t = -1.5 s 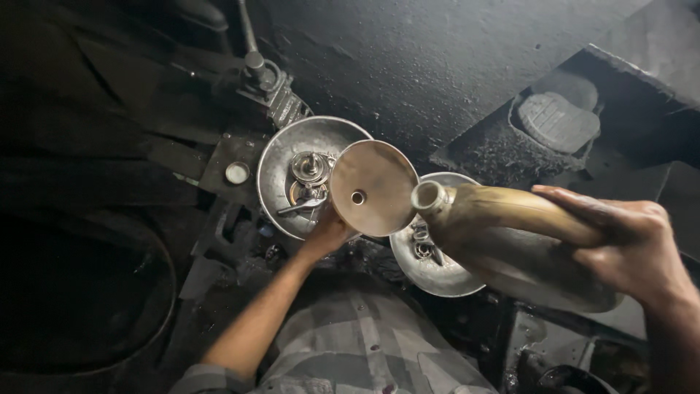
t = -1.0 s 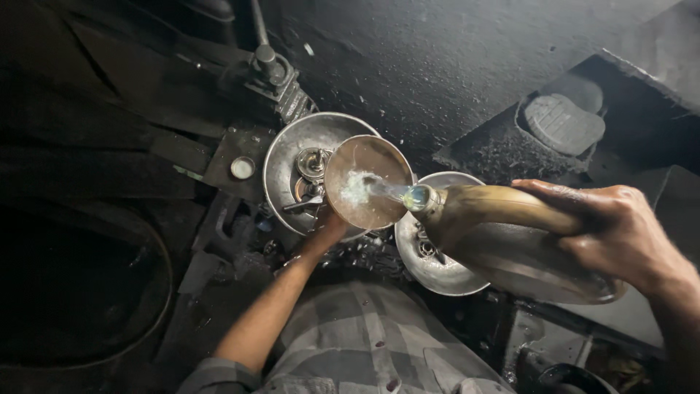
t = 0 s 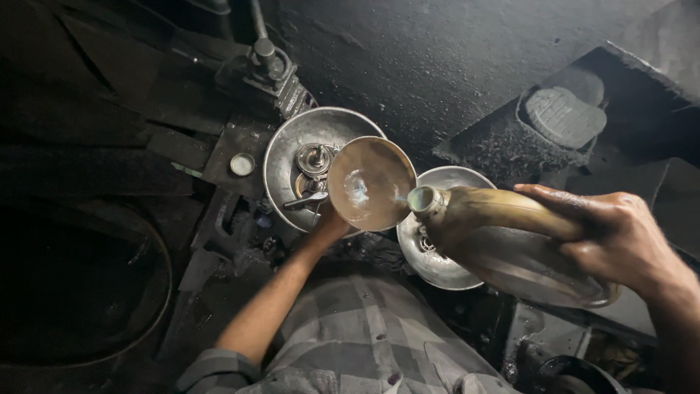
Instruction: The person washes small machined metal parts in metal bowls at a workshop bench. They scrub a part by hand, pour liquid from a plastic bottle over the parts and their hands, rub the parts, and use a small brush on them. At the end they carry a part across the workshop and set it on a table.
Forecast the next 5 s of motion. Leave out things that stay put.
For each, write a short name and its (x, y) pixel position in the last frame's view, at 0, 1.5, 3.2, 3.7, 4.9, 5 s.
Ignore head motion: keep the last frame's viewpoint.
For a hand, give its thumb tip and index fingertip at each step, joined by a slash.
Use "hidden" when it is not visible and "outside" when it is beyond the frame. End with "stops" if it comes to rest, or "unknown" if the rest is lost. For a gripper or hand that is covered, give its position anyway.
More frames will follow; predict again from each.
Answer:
large yellowish plastic jug: (516, 243) (531, 239) (565, 264) (578, 238) (573, 217) (568, 221)
brown metal funnel: (372, 184) (350, 187) hidden outside stops
round jug cap: (242, 164) (242, 164) (242, 164) (232, 131) (552, 108) (551, 112)
left hand: (367, 207)/(358, 181) (355, 215)/(355, 191) unknown
right hand: (551, 245)/(525, 191) (587, 252)/(595, 197) (593, 288)/(628, 244) (605, 273)/(658, 242) (582, 225)/(654, 207) (580, 224)/(653, 204)

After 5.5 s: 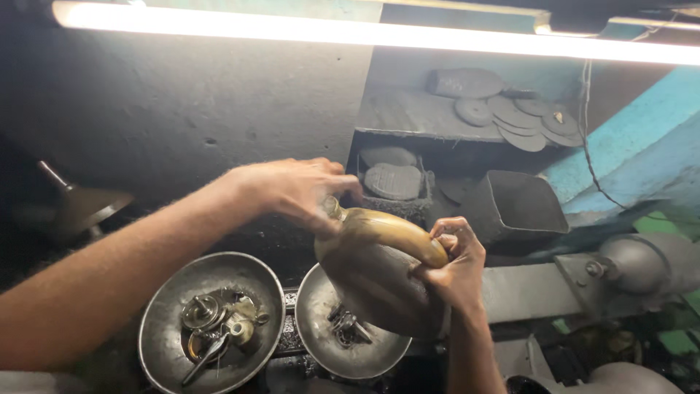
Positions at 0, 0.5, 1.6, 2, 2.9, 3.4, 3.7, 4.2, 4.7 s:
large yellowish plastic jug: (381, 268) (391, 272) (412, 76) (388, 112) (380, 122) (376, 127) stops
small plastic squeeze bottle: (240, 329) (240, 329) (240, 329) (240, 329) (231, 337) (224, 324) (225, 321) (226, 315) (236, 320)
small pointed nozzle cap: hidden hidden hidden hidden (251, 309) (235, 311) (249, 309) (257, 302) (264, 309)
left hand: (346, 240)/(367, 198) (339, 219)/(306, 202) (134, 382)/(151, 346) (213, 358)/(206, 337) (249, 353)/(227, 325) (244, 343)/(228, 303) (244, 343)/(235, 298) (246, 336)/(230, 293) (250, 340)/(240, 298)
right hand: (410, 266)/(434, 233) (420, 266)/(445, 234) (441, 41)/(471, 33) (398, 121)/(430, 108) (251, 315)/(248, 300) (243, 321)/(224, 300) (247, 307)/(256, 302) (264, 274)/(273, 301) (253, 295)/(273, 305)

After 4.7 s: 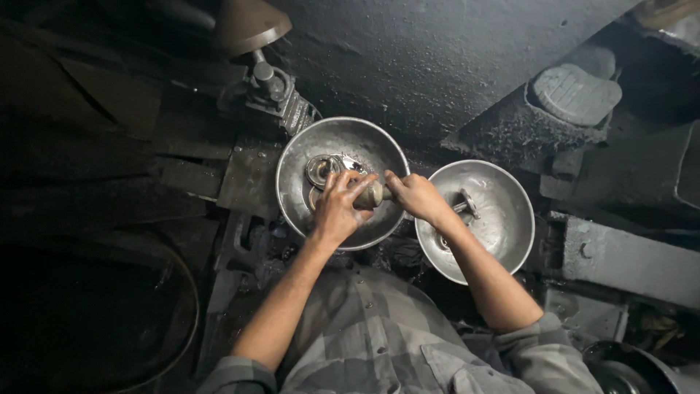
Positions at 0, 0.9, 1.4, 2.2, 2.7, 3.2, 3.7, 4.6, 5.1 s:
small plastic squeeze bottle: (367, 195) (376, 178) (444, 142) (419, 146) (418, 148) (397, 160) (391, 171) (380, 188) (380, 188)
small pointed nozzle cap: (388, 192) (350, 168) (405, 149) hidden hidden (365, 192) (371, 200) (381, 214) (381, 214)
left hand: (370, 215)/(374, 176) (390, 191)/(366, 153) (348, 141)/(382, 126) (351, 119)/(376, 99) (353, 120)/(379, 100) (338, 121)/(363, 100) (366, 124)/(381, 108) (333, 143)/(354, 127) (329, 147)/(338, 143)
right hand: (384, 176)/(395, 191) (412, 162)/(388, 162) (477, 123)/(467, 113) (446, 123)/(448, 114) (445, 126)/(446, 116) (413, 128)/(406, 128) (379, 135)/(366, 125) (339, 168)/(342, 133) (342, 161)/(341, 138)

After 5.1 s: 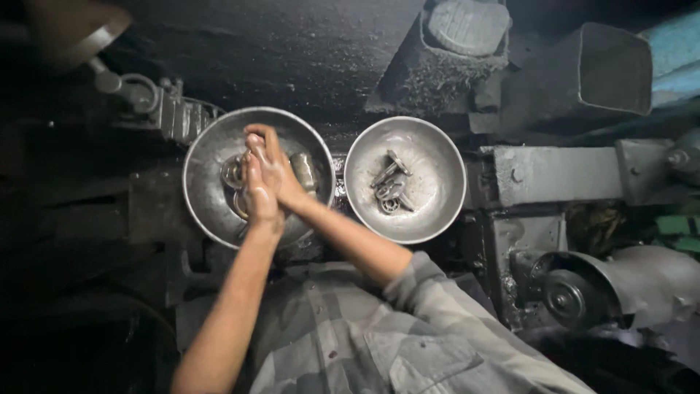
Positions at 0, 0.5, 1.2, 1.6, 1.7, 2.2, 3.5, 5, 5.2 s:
small plastic squeeze bottle: (303, 172) (303, 172) (303, 172) (303, 172) (303, 172) (303, 172) (275, 134) (302, 131) (298, 186)
metal disc with hollow shaft: (394, 165) (394, 165) (393, 164) (397, 159) (404, 146) (251, 180) (292, 177) (266, 178) (227, 176)
left hand: (235, 147)/(248, 139) (238, 151)/(253, 129) (241, 147)/(255, 133) (270, 155)/(279, 150) (273, 159)/(285, 155) (214, 163)/(247, 146) (264, 155)/(290, 144) (232, 162)/(257, 148) (189, 162)/(215, 142)
right hand: (249, 158)/(244, 133) (256, 161)/(255, 133) (397, 153)/(408, 151) (399, 155)/(406, 149) (404, 143)/(409, 139) (301, 137)/(311, 125) (283, 112)/(263, 128) (324, 95)/(304, 104) (293, 131)/(293, 135)

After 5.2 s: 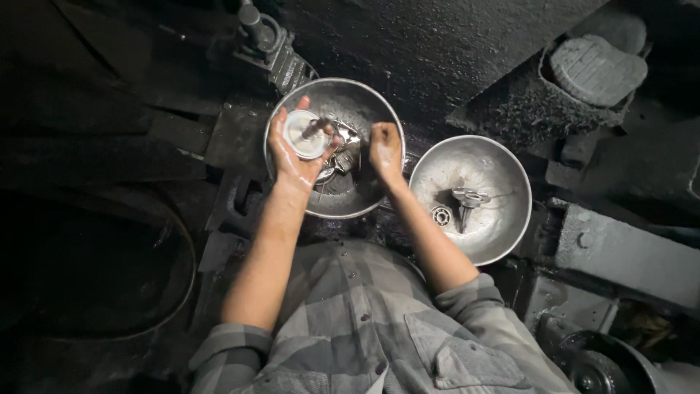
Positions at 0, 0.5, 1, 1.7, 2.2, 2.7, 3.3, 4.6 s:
metal disc with hollow shaft: (306, 134) (294, 135) (295, 136) (297, 139) (302, 138) (320, 135) (333, 136) (353, 150)
thin metal wire rod: hidden hidden hidden hidden hidden (434, 122) (443, 134) (454, 128)
left hand: (280, 109)/(307, 99) (262, 111)/(291, 100) (265, 112)/(293, 102) (269, 117)/(295, 104) (276, 112)/(301, 103) (297, 108)/(319, 100) (322, 110)/(342, 103) (338, 124)/(354, 118)
right hand: (378, 114)/(375, 118) (334, 153)/(345, 145) (329, 164)/(347, 150) (338, 147)/(358, 139) (378, 117)/(376, 110) (400, 137)/(402, 124) (401, 146)/(398, 127) (428, 131)/(425, 131)

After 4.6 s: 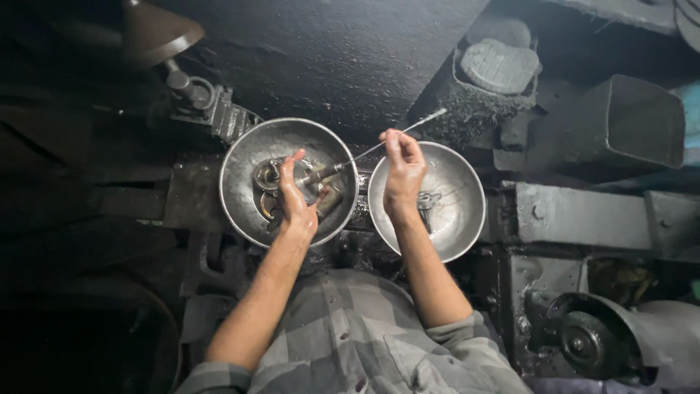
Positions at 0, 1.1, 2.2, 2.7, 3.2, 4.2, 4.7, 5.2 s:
metal disc with hollow shaft: (307, 180) (306, 183) (312, 182) (313, 175) (310, 170) (308, 169) (312, 164) (320, 160)
thin metal wire rod: (392, 139) (410, 152) (376, 158) (394, 145) (396, 131) (379, 131) (395, 119) (399, 116)
left hand: (287, 159)/(301, 151) (284, 163)/(304, 155) (294, 157)/(314, 153) (290, 151)/(310, 147) (288, 143)/(310, 138) (287, 142)/(308, 139) (292, 139)/(312, 135) (296, 135)/(317, 131)
right hand: (370, 147)/(368, 148) (391, 154)/(377, 161) (385, 152)/(379, 147) (387, 143)/(383, 137) (389, 133)/(385, 129) (383, 124)/(387, 124) (385, 121)/(385, 113) (391, 119)/(387, 113)

